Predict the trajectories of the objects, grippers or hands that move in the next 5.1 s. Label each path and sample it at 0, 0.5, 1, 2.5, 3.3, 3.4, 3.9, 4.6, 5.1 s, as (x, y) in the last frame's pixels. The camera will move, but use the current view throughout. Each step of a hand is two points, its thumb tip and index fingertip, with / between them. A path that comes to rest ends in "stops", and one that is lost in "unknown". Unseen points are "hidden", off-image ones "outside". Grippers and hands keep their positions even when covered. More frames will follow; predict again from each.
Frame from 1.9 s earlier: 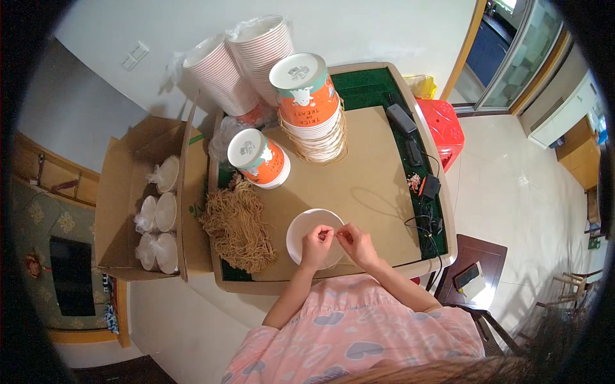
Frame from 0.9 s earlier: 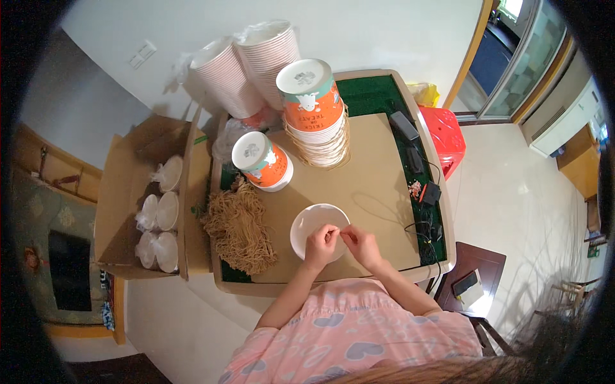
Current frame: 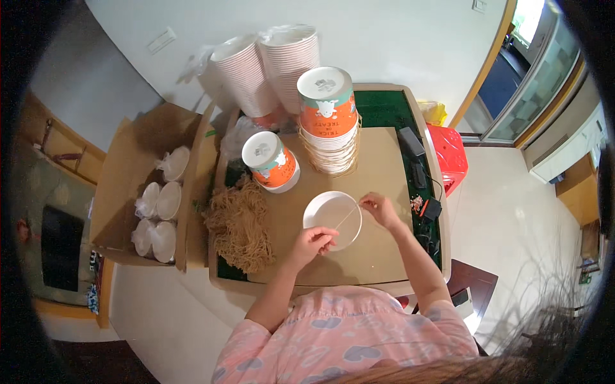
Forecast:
piece of brown twine: (347, 216) (347, 219) (378, 221) (347, 226) (349, 230) stops
left hand: (329, 237)/(336, 232) (332, 211)/(336, 200) (344, 245)/(351, 225) (341, 232)/(340, 227) (344, 230)/(345, 224) (343, 231)/(345, 226) (346, 232)/(344, 229) (346, 233)/(347, 229) (347, 233)/(349, 226)
right hand: (363, 206)/(361, 205) (355, 233)/(351, 232) (402, 211)/(406, 210) (351, 229)/(353, 228) (352, 233)/(353, 233) (352, 232)/(353, 232) (355, 227)/(355, 228) (356, 230)/(357, 229) (353, 234)/(353, 234)

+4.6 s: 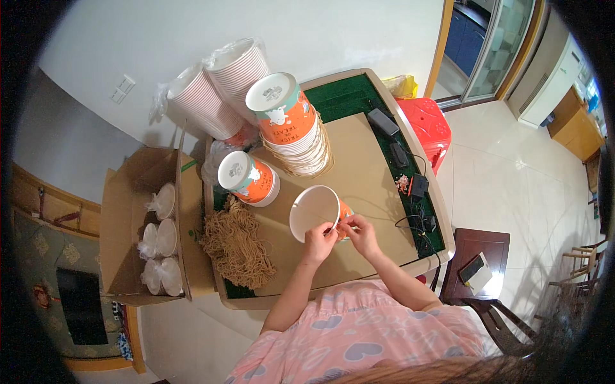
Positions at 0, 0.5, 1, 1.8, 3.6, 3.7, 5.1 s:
orange Halloween paper bucket: (320, 214) (319, 213) (313, 218) (305, 222) (300, 227) stops

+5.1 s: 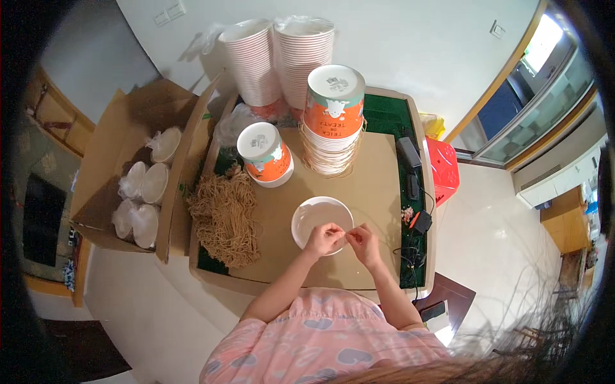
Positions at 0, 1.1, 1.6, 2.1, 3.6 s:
orange Halloween paper bucket: (322, 224) (322, 224) (322, 224) (322, 224) (314, 240)

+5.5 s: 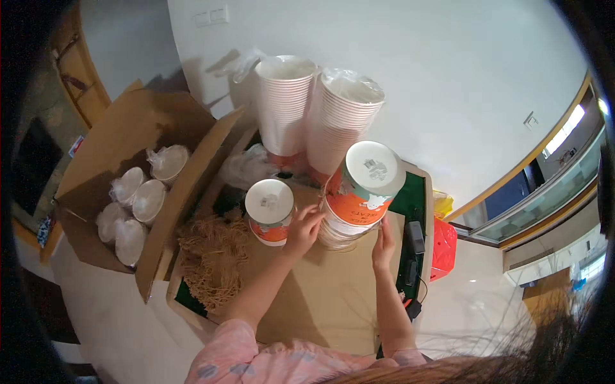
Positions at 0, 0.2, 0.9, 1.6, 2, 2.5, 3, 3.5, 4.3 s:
orange Halloween paper bucket: (271, 210) (271, 210) (278, 218) (271, 248) (301, 296) (315, 298) stops
piece of brown twine: hidden hidden hidden hidden hidden hidden (192, 252) (202, 266) (274, 286)
left hand: (317, 222)/(321, 215) (290, 240)/(291, 230) (253, 214)/(251, 216) (240, 215)/(240, 213) (217, 265)/(217, 265) (216, 256)/(216, 255) (170, 239)/(172, 238) (197, 258)/(198, 260) (204, 271)/(206, 270)
right hand: (379, 226)/(383, 212) (348, 253)/(348, 246) (305, 231)/(304, 230) (320, 249)/(315, 248) (320, 321)/(320, 317) (336, 332)/(333, 327) (332, 342)/(328, 338) (303, 331)/(300, 327) (396, 284)/(390, 289)

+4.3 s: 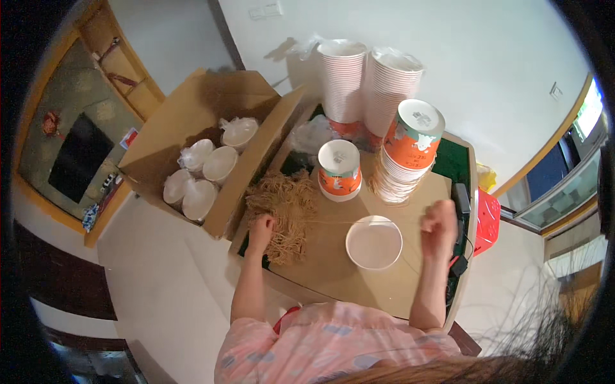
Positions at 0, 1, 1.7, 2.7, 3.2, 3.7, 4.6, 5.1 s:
orange Halloween paper bucket: (374, 243) (374, 243) (374, 243) (380, 243) (441, 221) (433, 221) (400, 224) (372, 236)
piece of brown twine: (341, 222) (385, 269) (378, 272) (389, 279) (418, 267) (420, 262) (418, 243) (387, 261)
left hand: (272, 222)/(273, 222) (376, 273)/(381, 265) (376, 268)/(369, 272) (370, 254)/(370, 249) (425, 229)/(421, 226) (422, 235)/(424, 232) (411, 245)/(418, 234) (381, 260)/(387, 257)
right hand: (445, 205)/(442, 210) (385, 282)/(391, 260) (379, 278)/(379, 276) (393, 277)/(393, 278) (413, 276)/(417, 274) (419, 266)/(426, 264) (418, 248)/(425, 247) (389, 261)/(390, 259)

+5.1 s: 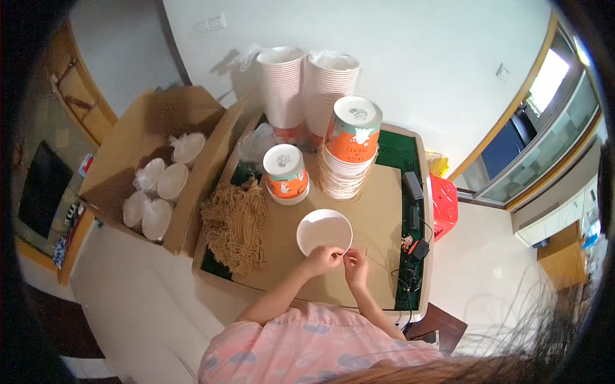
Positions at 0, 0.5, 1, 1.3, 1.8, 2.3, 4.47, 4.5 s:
orange Halloween paper bucket: (325, 234) (319, 236) (321, 240) (321, 240) (321, 240) (321, 240) (314, 252) (314, 251)
left hand: (337, 256)/(343, 251) (335, 253)/(336, 252) (332, 255)/(333, 252) (338, 258)/(337, 243) (340, 259)/(340, 254) (343, 257)/(339, 257) (338, 265)/(338, 264) (338, 265)/(337, 265)

